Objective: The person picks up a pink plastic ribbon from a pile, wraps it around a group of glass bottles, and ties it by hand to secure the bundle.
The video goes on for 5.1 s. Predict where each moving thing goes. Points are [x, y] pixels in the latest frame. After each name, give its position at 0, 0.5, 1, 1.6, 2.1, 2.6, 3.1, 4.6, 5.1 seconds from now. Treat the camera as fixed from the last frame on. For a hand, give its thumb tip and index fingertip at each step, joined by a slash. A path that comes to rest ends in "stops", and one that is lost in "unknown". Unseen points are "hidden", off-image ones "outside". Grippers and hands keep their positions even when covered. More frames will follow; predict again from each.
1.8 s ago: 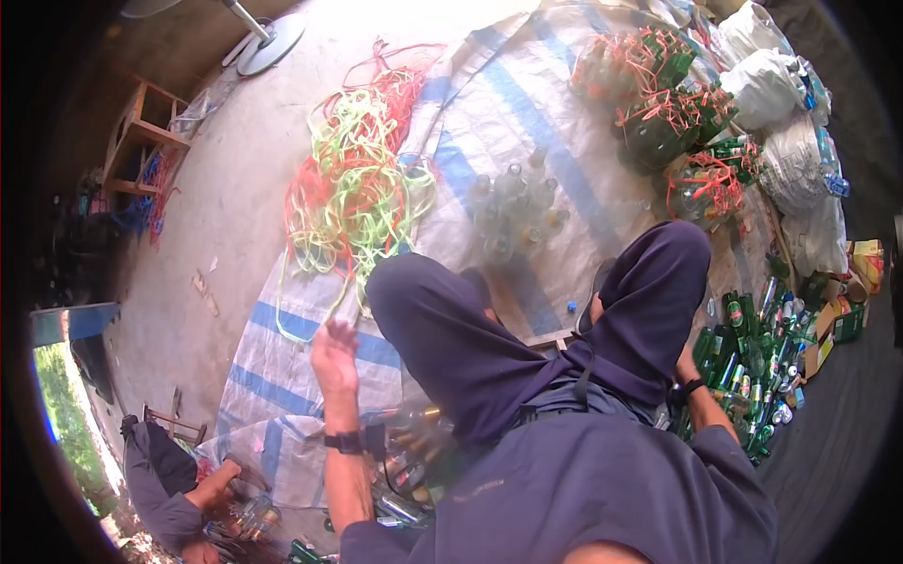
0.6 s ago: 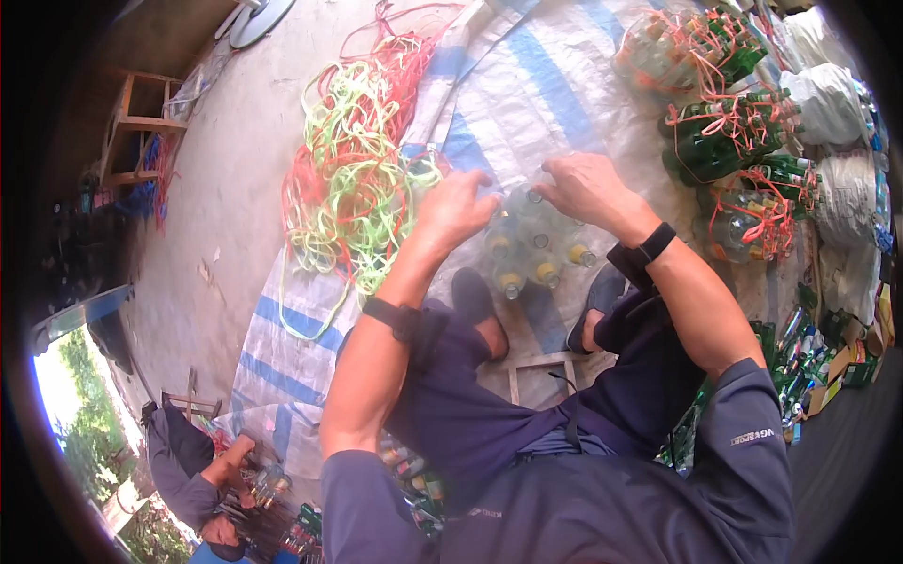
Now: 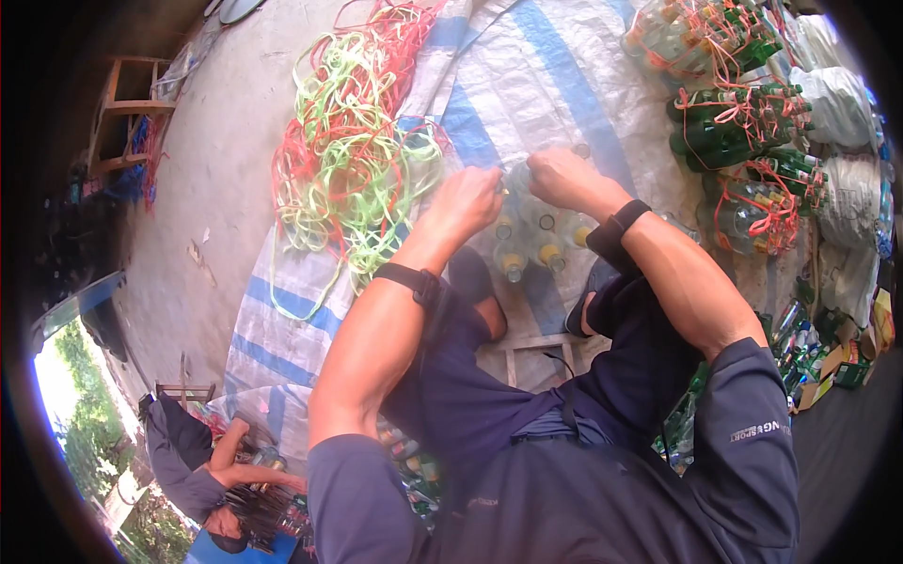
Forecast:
left hand: [498, 191]/[494, 177] [494, 192]/[488, 180] [490, 191]/[483, 184] [492, 190]/[483, 185] [488, 190]/[484, 186] [495, 193]/[485, 184] [472, 160]/[463, 128] [408, 314]/[404, 314] [380, 282]/[368, 268]
right hand: [542, 173]/[543, 171] [530, 178]/[538, 172] [545, 173]/[547, 169] [573, 151]/[570, 151] [563, 152]/[564, 149] [543, 132]/[569, 161] [578, 112]/[586, 143] [629, 112]/[624, 124] [594, 126]/[602, 142]

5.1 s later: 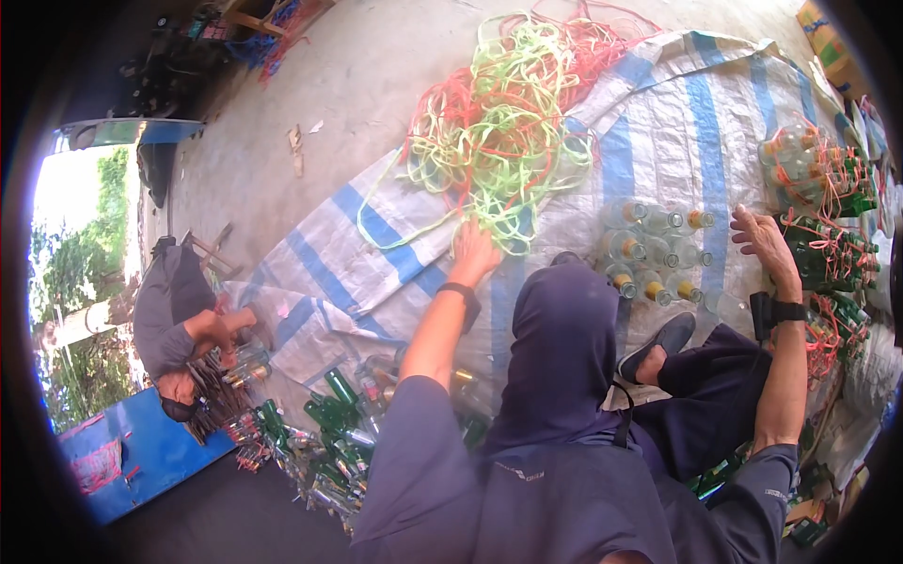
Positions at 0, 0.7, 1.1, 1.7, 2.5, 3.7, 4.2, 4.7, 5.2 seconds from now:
pink plastic ribbon: hidden [468, 218] [459, 232] [465, 208] [469, 156] [480, 158] [481, 159] [504, 127] [438, 118]
left hand: [494, 246]/[488, 229] [490, 265]/[490, 254] [477, 284]/[478, 277] [480, 262]/[480, 252] [453, 177]/[449, 174] [529, 174]/[522, 152] [521, 171]/[518, 154] [492, 140]/[484, 125] [397, 98]/[396, 84]
right hand: [743, 203]/[737, 219] [735, 224]/[733, 226] [734, 234]/[736, 233] [740, 239]/[744, 242] [723, 235]/[728, 226] [735, 254]/[741, 237] [733, 259]/[740, 247] [729, 262]/[737, 259] [733, 266]/[744, 267]

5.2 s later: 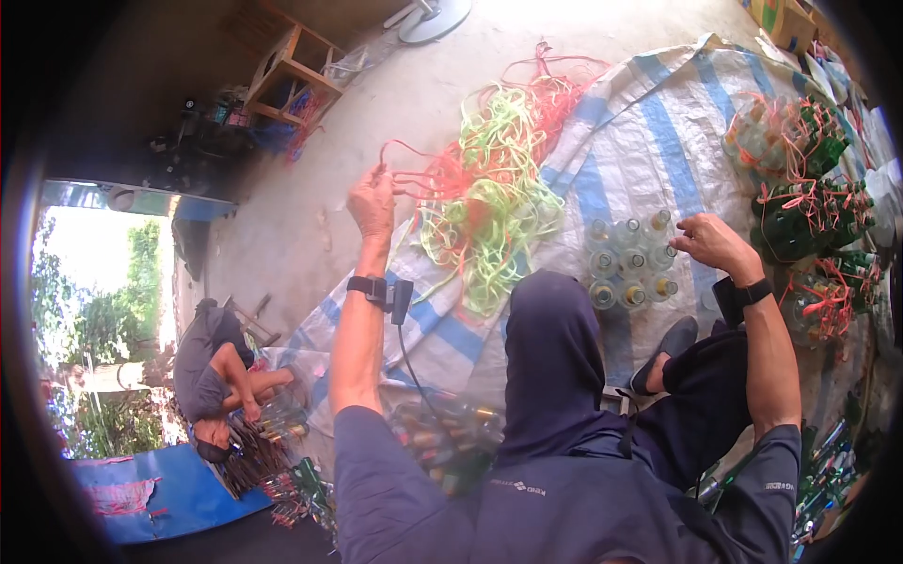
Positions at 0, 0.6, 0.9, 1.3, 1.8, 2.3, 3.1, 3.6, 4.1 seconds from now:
pink plastic ribbon: [418, 180] [343, 166] [377, 201] [503, 318] [565, 295] [618, 148] [594, 182] [649, 236] [706, 272]
left hand: [387, 170]/[387, 161] [266, 140]/[263, 124] [291, 132]/[305, 106] [521, 158]/[532, 113] [545, 180]/[558, 145] [480, 221]/[489, 211] [349, 235]/[356, 223] [374, 217]/[379, 212] [439, 187]/[446, 182]
right hand: [675, 238]/[691, 238] [689, 244]/[700, 241] [636, 242]/[640, 172] [504, 217]/[501, 205] [583, 212]/[550, 222] [791, 60]/[728, 22] unknown

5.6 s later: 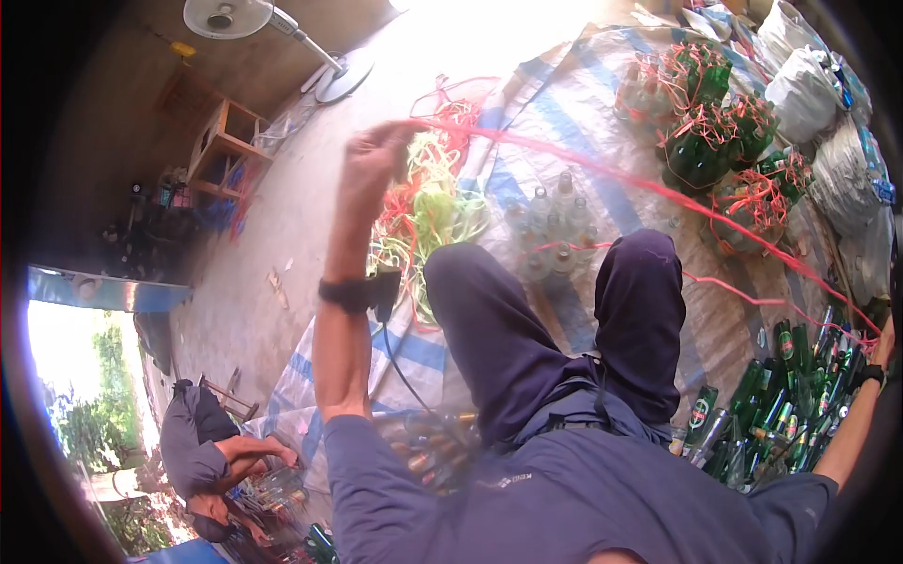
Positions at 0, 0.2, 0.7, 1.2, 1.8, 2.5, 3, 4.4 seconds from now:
pink plastic ribbon: [670, 193] [643, 222] [654, 235] [623, 232] [512, 162] [544, 147] [527, 154] [641, 226]
left hand: [408, 120]/[425, 124] [381, 102]/[396, 103] [414, 124]/[416, 123] [487, 158]/[484, 157] [460, 189]/[463, 188] [356, 235]/[358, 233] [301, 236]/[307, 234] [472, 186]/[466, 205]

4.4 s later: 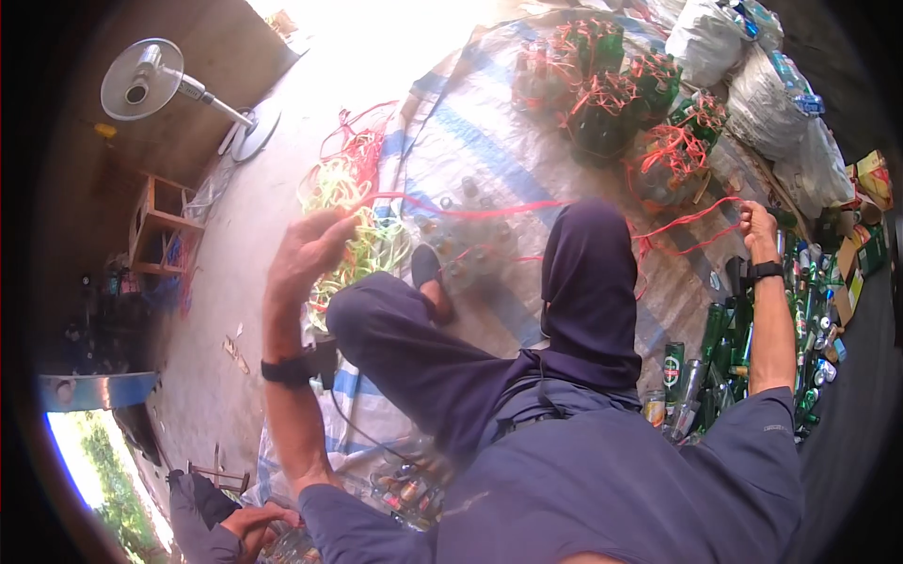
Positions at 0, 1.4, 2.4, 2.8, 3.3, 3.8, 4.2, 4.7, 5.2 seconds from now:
pink plastic ribbon: [536, 207] [486, 219] [496, 221] [447, 195] [428, 189] [449, 188] [446, 159] [456, 193] [462, 207]
left hand: [351, 216]/[353, 234] [394, 166]/[408, 175] [427, 160]/[440, 168] [444, 172]/[456, 178] [416, 185]/[427, 192] [393, 201]/[393, 209] [383, 195]/[384, 207] [416, 238]/[420, 244] [434, 260]/[438, 265]
right hand: [746, 196]/[745, 198] [510, 279]/[510, 265] [548, 268]/[550, 272] [481, 212]/[487, 187] [474, 165]/[464, 156] [506, 165]/[511, 179] [514, 140]/[518, 151] [496, 181]/[496, 187] [516, 214]/[516, 219]

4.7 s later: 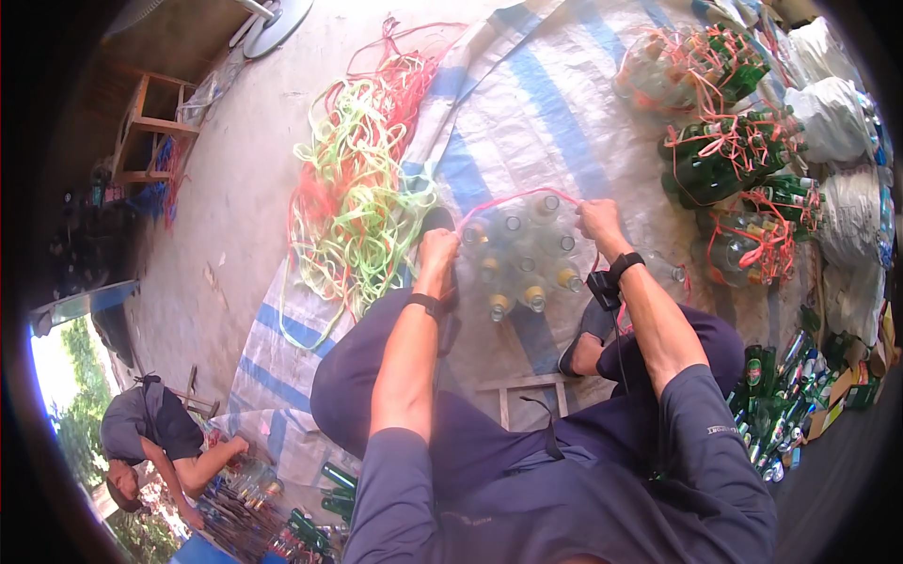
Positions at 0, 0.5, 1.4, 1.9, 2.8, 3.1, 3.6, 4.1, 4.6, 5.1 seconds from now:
pink plastic ribbon: [522, 193] [519, 201] [502, 205] [505, 204] [501, 206] [500, 207] [502, 207] [507, 207] [512, 208] [545, 219]
left hand: [453, 231]/[456, 241] [466, 257]/[469, 263] [493, 302]/[495, 304] [500, 313]/[499, 318] [503, 313]/[507, 316] [498, 316]/[498, 322] [494, 314]/[491, 317] [483, 305]/[489, 307] [498, 315]/[496, 314] [479, 313]/[479, 315]
right hand: [580, 202]/[577, 208] [582, 235]/[578, 238] [567, 294]/[569, 292] [523, 342]/[527, 338] [499, 329]/[492, 334] [505, 318]/[497, 319] [505, 312]/[502, 309] [511, 316]/[509, 314] [526, 321]/[525, 325] [521, 314]/[514, 316]

